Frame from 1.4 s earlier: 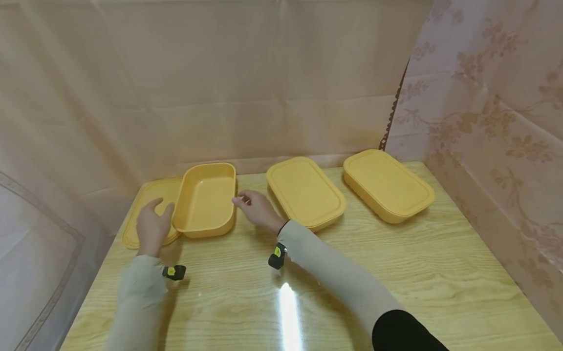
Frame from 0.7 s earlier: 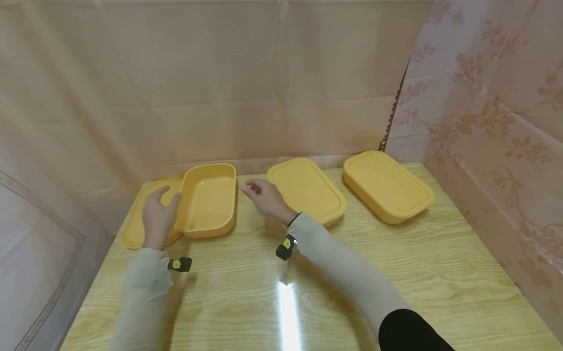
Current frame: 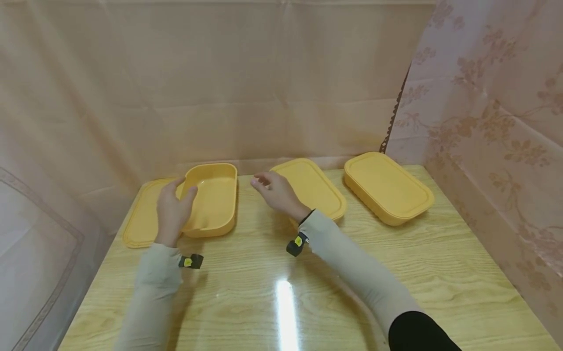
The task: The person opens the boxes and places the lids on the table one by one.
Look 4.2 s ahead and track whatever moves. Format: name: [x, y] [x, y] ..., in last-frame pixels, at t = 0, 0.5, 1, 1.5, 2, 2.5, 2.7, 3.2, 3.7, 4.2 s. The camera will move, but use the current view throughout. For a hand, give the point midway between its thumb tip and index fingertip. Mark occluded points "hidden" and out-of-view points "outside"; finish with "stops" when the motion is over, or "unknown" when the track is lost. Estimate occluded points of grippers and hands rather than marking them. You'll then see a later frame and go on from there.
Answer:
left hand: [190, 183] [202, 179] [219, 176] [237, 183] [253, 187] [266, 191] [270, 194] [276, 199] [283, 204] [290, 208]
right hand: [254, 179] [262, 177] [267, 173] [270, 175] [280, 179] [290, 182] [293, 184] [303, 190] [315, 192] [325, 189]

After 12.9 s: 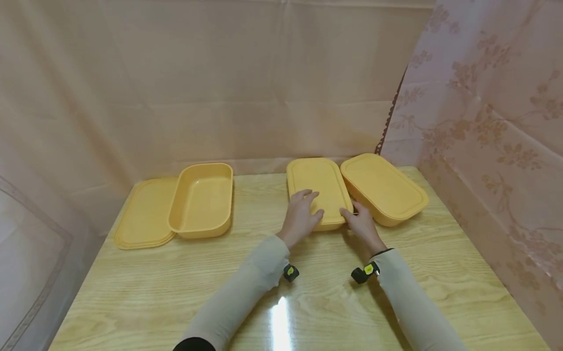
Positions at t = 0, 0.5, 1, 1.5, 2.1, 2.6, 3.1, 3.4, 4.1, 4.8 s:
left hand: [321, 202] [334, 215] [334, 223] [332, 221] [332, 221] [331, 221] [329, 221] [329, 221] [334, 221] [333, 223]
right hand: [344, 205] [344, 205] [344, 205] [345, 204] [344, 205] [344, 203] [341, 210] [342, 212] [337, 217] [336, 218]

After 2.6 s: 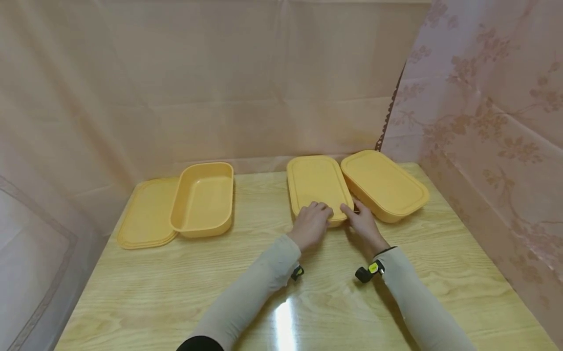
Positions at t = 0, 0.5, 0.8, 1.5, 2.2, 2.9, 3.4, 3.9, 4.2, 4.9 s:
right hand: [345, 200] [342, 207] [342, 209] [338, 215] [337, 216] [339, 218] [339, 218] [341, 216] stops

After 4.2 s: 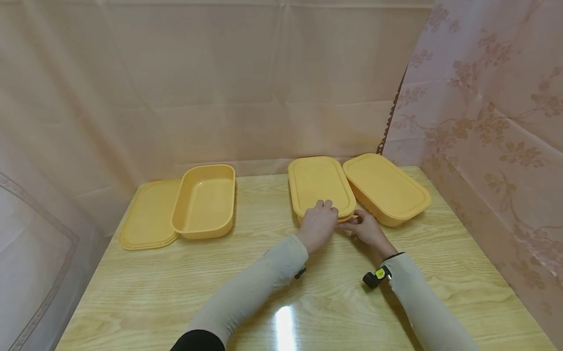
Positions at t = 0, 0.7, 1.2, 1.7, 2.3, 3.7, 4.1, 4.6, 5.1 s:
yellow plastic lid: [321, 188] [321, 186] [321, 184] [320, 182] [317, 178] [304, 170] [300, 169] [296, 169] [289, 172]
left hand: [333, 218] [330, 214] [330, 212] [327, 211] [326, 209] [310, 206] [306, 204] [302, 203] [295, 203]

